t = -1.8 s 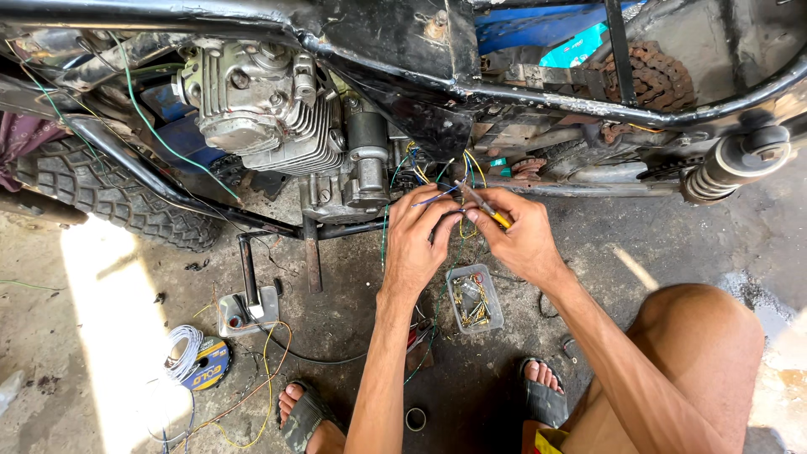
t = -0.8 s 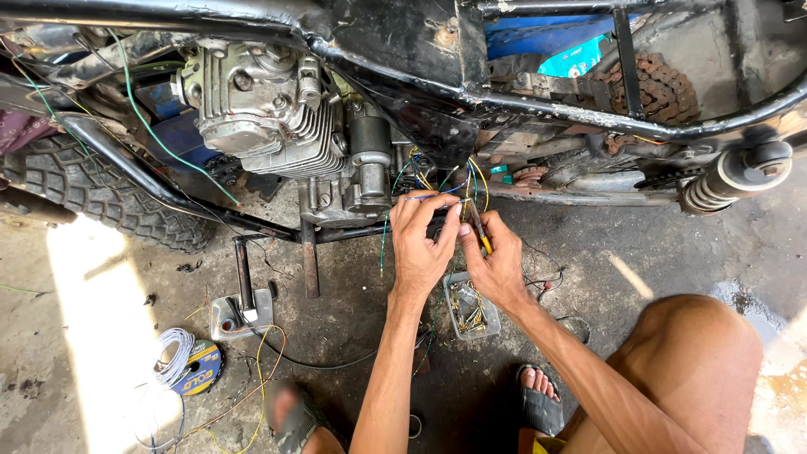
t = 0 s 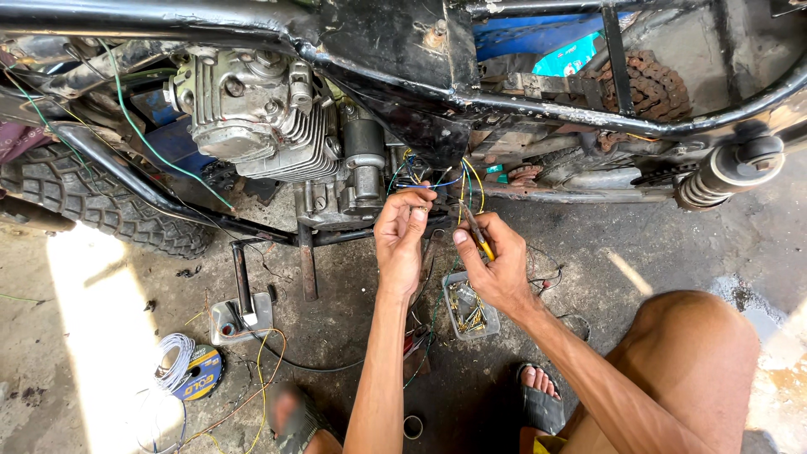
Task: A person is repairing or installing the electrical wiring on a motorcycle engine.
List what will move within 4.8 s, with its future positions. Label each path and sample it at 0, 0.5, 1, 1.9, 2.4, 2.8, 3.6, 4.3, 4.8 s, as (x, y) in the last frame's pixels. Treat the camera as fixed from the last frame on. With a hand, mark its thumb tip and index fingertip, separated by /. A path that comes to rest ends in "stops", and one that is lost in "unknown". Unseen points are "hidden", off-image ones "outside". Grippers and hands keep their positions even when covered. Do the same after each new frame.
yellow-handled pliers: (477, 232) (460, 233) (462, 223) stops
left hand: (423, 206)/(423, 207) (435, 207)/(434, 205) (446, 209)/(445, 205) stops
right hand: (460, 232)/(462, 233) (452, 232)/(454, 233) (461, 228)/(460, 232) (467, 226)/(463, 237) (469, 226)/(464, 242) (474, 226)/(468, 246) (473, 224)/(468, 249) (471, 222)/(465, 238) (468, 224)/(468, 243)

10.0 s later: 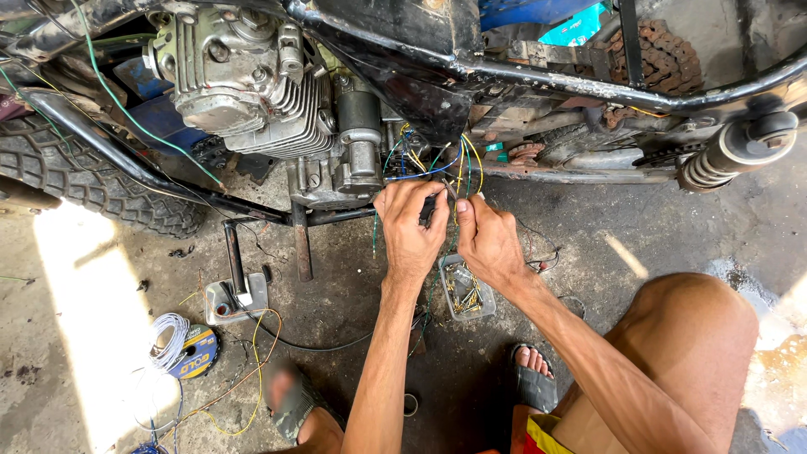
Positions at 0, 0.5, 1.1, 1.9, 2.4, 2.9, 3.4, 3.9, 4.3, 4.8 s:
yellow-handled pliers: (456, 197) (477, 202) (437, 189) (428, 183) (437, 220) (421, 211) (428, 212) (433, 210) stops
short blue wire with sleeved terminal: hidden hidden (412, 178) (410, 188) (413, 188) (413, 189) (420, 189) (425, 187) stops
left hand: (442, 193)/(444, 186) (420, 183)/(421, 170) (415, 187)/(410, 179) (405, 199)/(403, 192) (402, 198)/(403, 197) (401, 200)/(402, 196) (405, 201)/(407, 197) (410, 199)/(412, 196) (413, 199)/(415, 196) (417, 200)/(420, 195)
right hand: (465, 201)/(464, 218) (471, 202)/(471, 213) (419, 188)/(420, 180) (422, 185)/(424, 180) (430, 217)/(433, 221) (438, 217)/(427, 234) (444, 217)/(431, 247) (450, 215)/(437, 242) (450, 216)/(443, 237) (452, 216)/(445, 238)

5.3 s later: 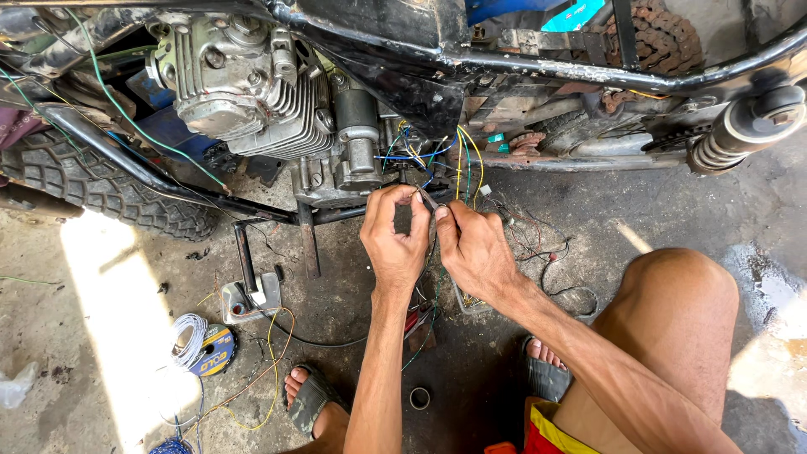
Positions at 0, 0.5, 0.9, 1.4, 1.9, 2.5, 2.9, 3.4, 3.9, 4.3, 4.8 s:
right hand: (446, 209)/(445, 233) (448, 205)/(438, 223) (446, 203)/(433, 224) (440, 203)/(434, 217) (443, 206)/(434, 217) (436, 210)/(442, 220) (446, 204)/(442, 216) (438, 208)/(441, 219) (453, 200)/(447, 229) (455, 200)/(449, 228) (452, 206)/(441, 221)

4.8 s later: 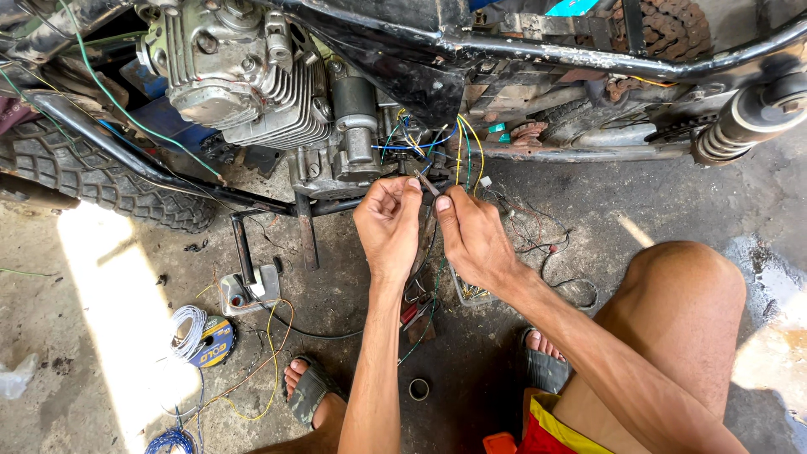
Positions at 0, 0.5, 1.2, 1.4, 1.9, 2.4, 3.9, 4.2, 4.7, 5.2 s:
right hand: (451, 197)/(440, 212) (444, 198)/(439, 209) (434, 202)/(439, 209) (439, 200)/(441, 207) (445, 197)/(446, 206) (446, 200)/(446, 206) (457, 196)/(454, 215) (460, 193)/(455, 217) stops

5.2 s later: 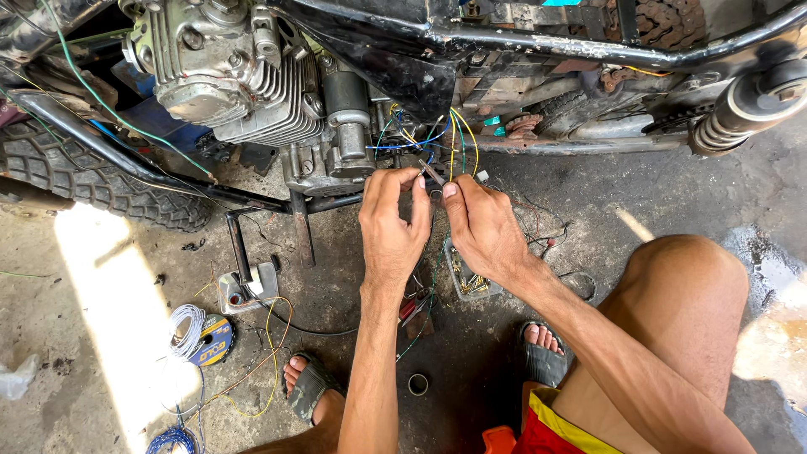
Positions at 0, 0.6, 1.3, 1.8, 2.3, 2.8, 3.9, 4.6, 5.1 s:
yellow-handled pliers: (436, 178) (432, 183) (431, 186) (432, 185) (436, 183) (436, 186) (455, 187) (464, 169) (465, 175)
left hand: (417, 179)/(419, 173) (410, 179)/(416, 182) (410, 181)/(415, 184) (412, 181)/(417, 184) (413, 177)/(417, 179) (415, 182)/(420, 185) (404, 179)/(409, 180) (433, 195)/(435, 195) (427, 197)/(430, 193)
right hand: (455, 184)/(450, 204) (454, 189)/(445, 206) (448, 192)/(444, 204) (448, 193)/(445, 201) (454, 187)/(442, 211) (453, 191)/(450, 210) (459, 193)/(454, 201) (436, 179)/(438, 182) (438, 183)/(437, 185)

